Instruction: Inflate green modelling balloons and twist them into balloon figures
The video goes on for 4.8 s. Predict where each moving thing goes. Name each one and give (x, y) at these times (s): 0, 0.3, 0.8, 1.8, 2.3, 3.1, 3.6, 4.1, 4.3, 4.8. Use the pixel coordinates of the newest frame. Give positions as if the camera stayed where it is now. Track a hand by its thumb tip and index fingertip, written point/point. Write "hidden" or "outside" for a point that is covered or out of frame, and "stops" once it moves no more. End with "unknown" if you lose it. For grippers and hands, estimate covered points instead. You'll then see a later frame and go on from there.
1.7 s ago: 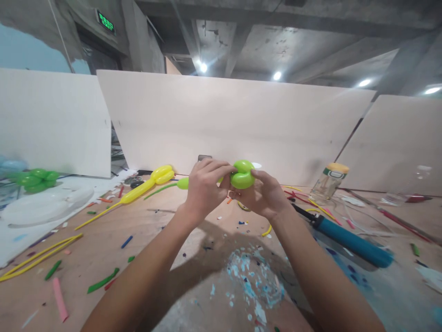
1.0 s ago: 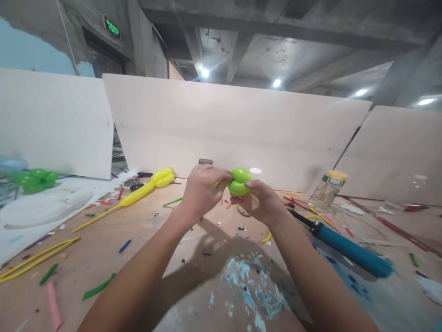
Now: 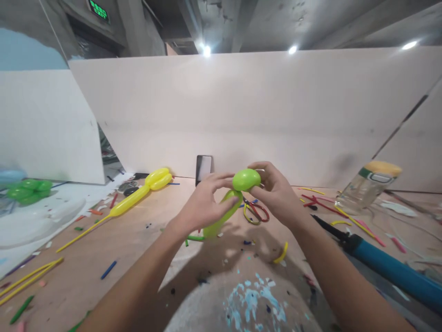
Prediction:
light green modelling balloon: (231, 201) (228, 200) (230, 209) (227, 229) (221, 205) (221, 240) (239, 280) (238, 273) (226, 253) (217, 232)
left hand: (237, 194)/(239, 189) (234, 181)/(240, 177) (233, 183)/(238, 184) (224, 180)/(224, 178) (212, 175)/(211, 172) (203, 179)/(202, 188) (199, 188)/(194, 200) (199, 188)/(196, 198) (196, 179)/(192, 190) (195, 172)/(195, 180)
right hand: (244, 188)/(246, 169) (240, 182)/(240, 166) (242, 180)/(246, 178) (224, 196)/(219, 195) (211, 214)/(217, 208) (204, 211)/(209, 225) (204, 212)/(212, 227) (204, 214)/(212, 228) (204, 217)/(209, 231) (206, 215)/(208, 223)

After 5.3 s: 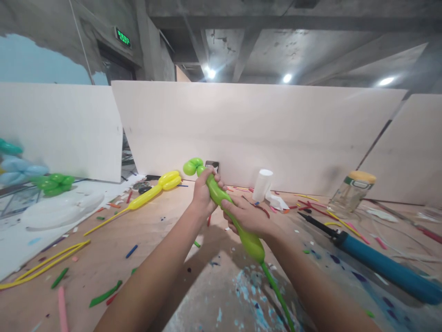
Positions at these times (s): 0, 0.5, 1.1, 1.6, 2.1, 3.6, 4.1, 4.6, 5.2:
light green modelling balloon: (231, 214) (236, 205) (239, 203) (238, 210) (236, 189) (247, 189) (253, 200) (221, 178) (249, 203)
yellow twisted balloon figure: (156, 189) (156, 189) (156, 189) (160, 190) (228, 171) (237, 180) (231, 198) (224, 216) (231, 193)
left hand: (215, 168)/(213, 174) (219, 174)/(220, 166) (225, 174)/(229, 169) (162, 196)/(155, 186) (226, 198)/(230, 184) (230, 171)/(239, 185) unknown
right hand: (220, 201)/(221, 209) (234, 189)/(226, 202) (240, 190)/(229, 199) (233, 198)/(230, 202) (233, 195)/(231, 180) (244, 190)/(244, 183) (242, 196)/(235, 190) (237, 213)/(233, 193) (234, 197)/(231, 200)

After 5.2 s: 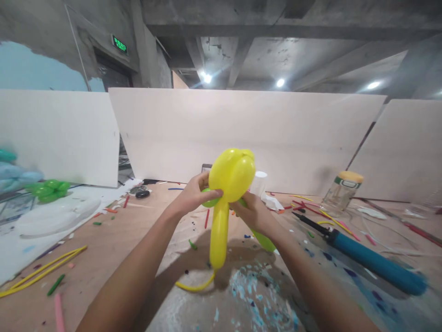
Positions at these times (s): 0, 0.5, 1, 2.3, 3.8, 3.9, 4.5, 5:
light green modelling balloon: (243, 203) (226, 216) (253, 206) (210, 188) (216, 188) (219, 188) (224, 200) (219, 192)
yellow twisted balloon figure: (225, 194) (210, 187) (166, 188) (169, 193) stops
left hand: (224, 192)/(226, 180) (213, 187)/(207, 182) (170, 185)/(167, 186) (203, 173)/(205, 165) (193, 160)/(197, 165) (199, 160)/(203, 164) (202, 167)/(208, 172) (210, 175)/(216, 178)
right hand: (229, 197)/(227, 201) (221, 220)/(217, 215) (242, 193)/(238, 195) (224, 203)/(225, 210) (231, 201)/(231, 208) (233, 201)/(233, 208) (229, 212)/(225, 200) (227, 205)/(233, 214)

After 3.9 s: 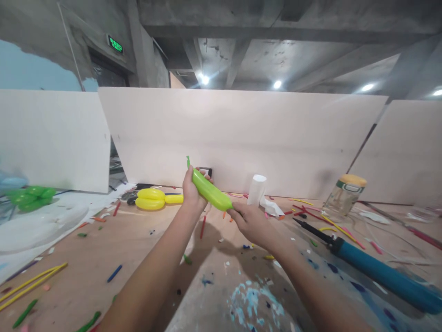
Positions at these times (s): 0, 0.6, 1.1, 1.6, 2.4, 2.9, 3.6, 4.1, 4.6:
light green modelling balloon: (215, 196) (221, 209) (215, 200) (222, 208) (216, 200) (219, 209) (219, 209) (215, 204) (221, 229)
left hand: (194, 165)/(198, 169) (197, 173)/(203, 178) (205, 181)/(212, 185) (202, 176)/(211, 179) unknown
right hand: (231, 210)/(230, 217) (226, 223)/(222, 209) (224, 215)/(230, 225) (223, 218)/(225, 217) (222, 217)/(225, 224) (222, 222)/(233, 229) (222, 218)/(227, 226) (223, 217)/(230, 228) (231, 212)/(230, 203)

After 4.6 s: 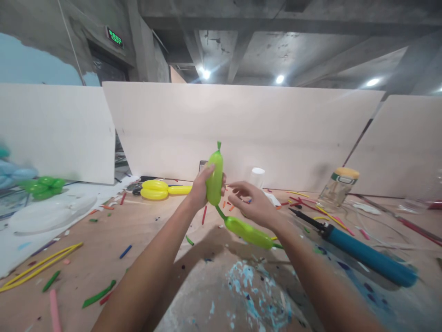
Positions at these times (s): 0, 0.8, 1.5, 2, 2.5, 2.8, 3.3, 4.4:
light green modelling balloon: (221, 211) (232, 173) (235, 174) (231, 180) (230, 181) (219, 207) (218, 221) (223, 187)
left hand: (215, 164)/(223, 170) (228, 179)/(231, 152) (237, 181)/(234, 167) unknown
right hand: (230, 197)/(229, 190) (246, 188)/(250, 188) (247, 185)/(241, 194) (233, 196)/(231, 202) (234, 196)/(230, 197) (236, 193)/(231, 197) (238, 192)/(235, 194) (275, 167)/(277, 174)

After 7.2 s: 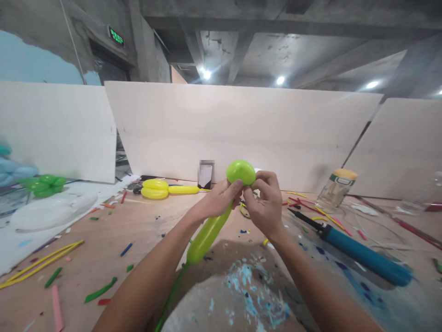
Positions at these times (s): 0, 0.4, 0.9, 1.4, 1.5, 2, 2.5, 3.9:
left hand: (244, 177)/(238, 198) (238, 180)/(235, 191) (241, 175)/(237, 192) (238, 176)/(234, 181) (235, 172)/(229, 179) (243, 179)/(239, 182) (231, 170)/(237, 180) (239, 186)/(236, 187)
right hand: (248, 187)/(248, 196) (242, 195)/(240, 201) (246, 192)/(242, 193) (246, 183)/(246, 190) (245, 185)/(244, 189) (243, 192)/(236, 190) (244, 183)/(244, 188) (239, 187)/(240, 195)

